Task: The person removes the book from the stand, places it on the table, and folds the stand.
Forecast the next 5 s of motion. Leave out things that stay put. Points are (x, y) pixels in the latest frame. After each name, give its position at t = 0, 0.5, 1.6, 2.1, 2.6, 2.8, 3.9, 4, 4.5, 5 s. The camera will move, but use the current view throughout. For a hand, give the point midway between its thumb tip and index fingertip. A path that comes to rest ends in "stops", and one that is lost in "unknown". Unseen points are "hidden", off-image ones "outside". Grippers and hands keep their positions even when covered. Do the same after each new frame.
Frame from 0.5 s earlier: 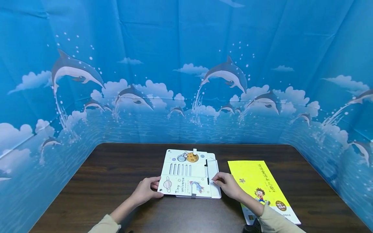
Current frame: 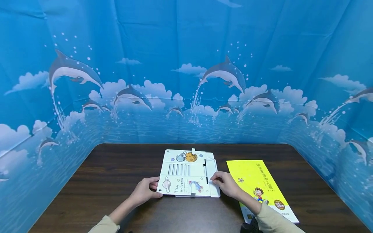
right hand: (206, 182) (206, 181) (204, 179) (188, 190) (187, 190) (187, 190) (194, 163) (193, 162) (193, 157) (191, 153)

